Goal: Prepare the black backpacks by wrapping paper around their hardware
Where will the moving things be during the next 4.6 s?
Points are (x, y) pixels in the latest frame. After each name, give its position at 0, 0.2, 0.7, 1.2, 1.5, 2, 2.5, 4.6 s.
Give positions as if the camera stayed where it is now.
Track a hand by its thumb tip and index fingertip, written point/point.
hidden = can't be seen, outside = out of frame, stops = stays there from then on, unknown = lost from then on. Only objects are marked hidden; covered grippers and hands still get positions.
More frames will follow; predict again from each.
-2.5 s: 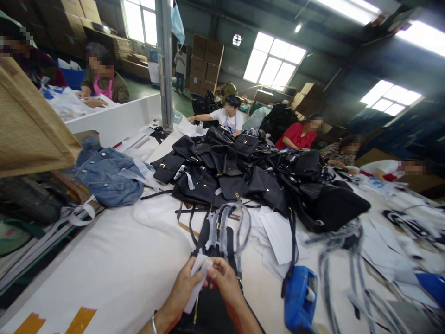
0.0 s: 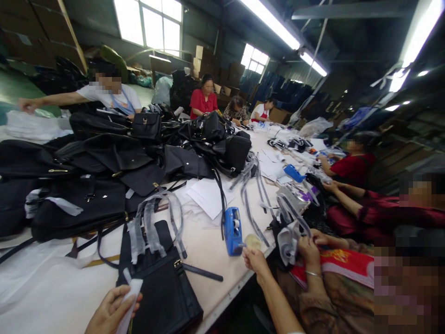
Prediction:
black backpack with gold zipper: (159, 288) (157, 291) (139, 321) (122, 332) (127, 322) (126, 326) outside (151, 304)
white wrapping paper: (130, 303) (128, 307) (107, 327) outside outside (92, 313) outside (99, 327)
left hand: (138, 292)/(130, 289) (140, 292)/(131, 287) (127, 297)/(121, 296) (111, 302)/(110, 298) (104, 304)/(111, 296) (109, 300)/(106, 291) (86, 328)/(104, 323) (119, 319)/(121, 317)

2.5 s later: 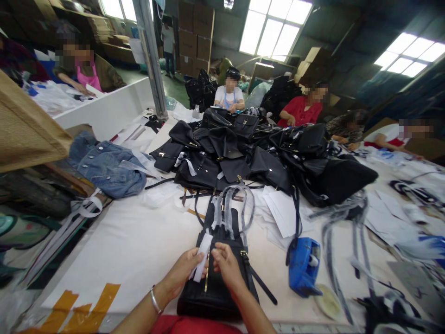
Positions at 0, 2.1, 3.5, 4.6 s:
black backpack with gold zipper: (218, 276) (230, 269) (225, 271) (226, 265)
left hand: (206, 253)/(209, 258) (214, 263)/(211, 261) (209, 253)/(209, 260) (208, 253)/(201, 258)
right hand: (213, 250)/(214, 247) (319, 298)/(321, 307) (212, 258)/(213, 243) (245, 260)/(250, 254)

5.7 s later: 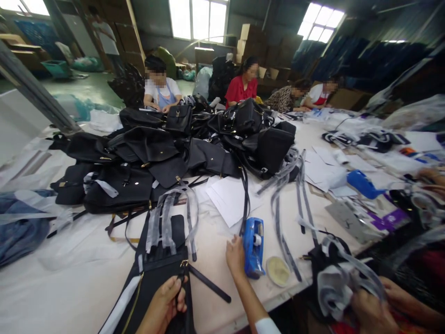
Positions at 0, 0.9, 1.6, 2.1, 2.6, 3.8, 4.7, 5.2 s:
black backpack with gold zipper: (157, 289) (151, 299) (144, 314) stops
left hand: (184, 277)/(188, 281) (180, 275)/(186, 279) (176, 282)/(182, 270) (169, 283)/(169, 265) (170, 286)/(180, 265) (181, 272)/(186, 258) stops
right hand: (231, 242)/(230, 235) (218, 270)/(211, 268) (185, 293)/(181, 276) (182, 279)/(191, 254) (180, 264)/(181, 265) (187, 259)/(190, 248) (188, 260)/(190, 249) (202, 256)/(195, 249)

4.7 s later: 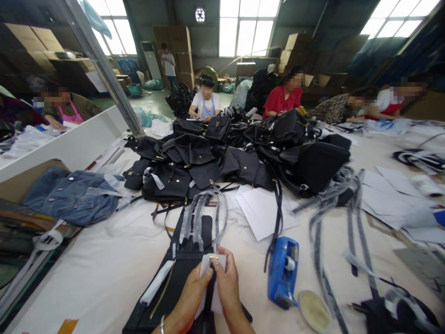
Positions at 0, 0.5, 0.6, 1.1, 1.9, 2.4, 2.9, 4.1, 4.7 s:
black backpack with gold zipper: (178, 290) (178, 292) (178, 293) (176, 293) (175, 294) (177, 293) (183, 289) (187, 282) (189, 277)
white wrapping paper: (213, 279) (212, 281) (212, 282) (212, 280) (208, 284) (218, 274) (223, 273) (216, 288) (215, 292)
left hand: (213, 268)/(216, 256) (213, 269)/(218, 259) (213, 269)/(218, 260) (211, 268)/(212, 254) (216, 275)/(220, 274) (220, 283)/(222, 263) (223, 286)/(223, 258) (228, 274)/(227, 281) (227, 277)/(223, 288)
right hand: (217, 260)/(219, 250) (231, 260)/(224, 252) (230, 263)/(222, 256) (215, 262)/(214, 267) (216, 263)/(219, 271) (220, 268)/(224, 277) (224, 267)/(229, 275) (225, 272)/(227, 276) (295, 288)/(293, 297)

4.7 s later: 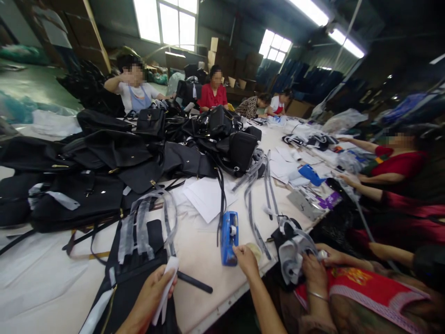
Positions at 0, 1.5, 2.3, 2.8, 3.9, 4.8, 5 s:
black backpack with gold zipper: (132, 291) (116, 320) (125, 309) (113, 326) (100, 333) (119, 306) (120, 308)
white wrapping paper: (167, 288) (161, 289) (165, 285) (154, 294) (150, 292) (161, 287) (161, 287)
left hand: (177, 267)/(176, 279) (167, 270)/(172, 270) (172, 264)/(171, 253) (161, 273)/(168, 273) (149, 294)/(162, 290) (169, 284)/(168, 289) (167, 285)/(167, 291)
right hand: (236, 246)/(236, 254) (175, 268)/(171, 259) (170, 260)/(169, 261) (165, 269)/(166, 253) (158, 298)/(158, 291) (241, 249)/(241, 253) (233, 248)/(236, 257)

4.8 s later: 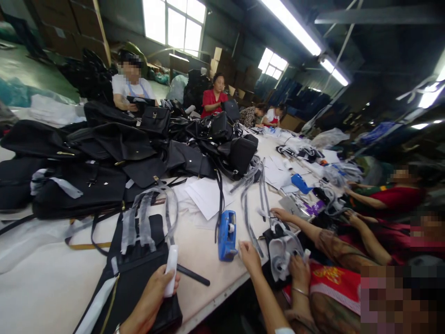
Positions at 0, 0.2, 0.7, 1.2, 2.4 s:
black backpack with gold zipper: (133, 284) (134, 286) (134, 287) (124, 305) (122, 301)
piece of clear tape: hidden (232, 241) (234, 253) hidden hidden
left hand: (179, 267)/(177, 273) (177, 268)/(176, 275) (178, 266)/(176, 274) (176, 267)/(175, 269) (170, 262)/(176, 273)
right hand: (241, 242)/(241, 246) (233, 242)/(235, 250) (233, 254)/(235, 263) (206, 265)/(203, 268) (180, 268)/(183, 250)

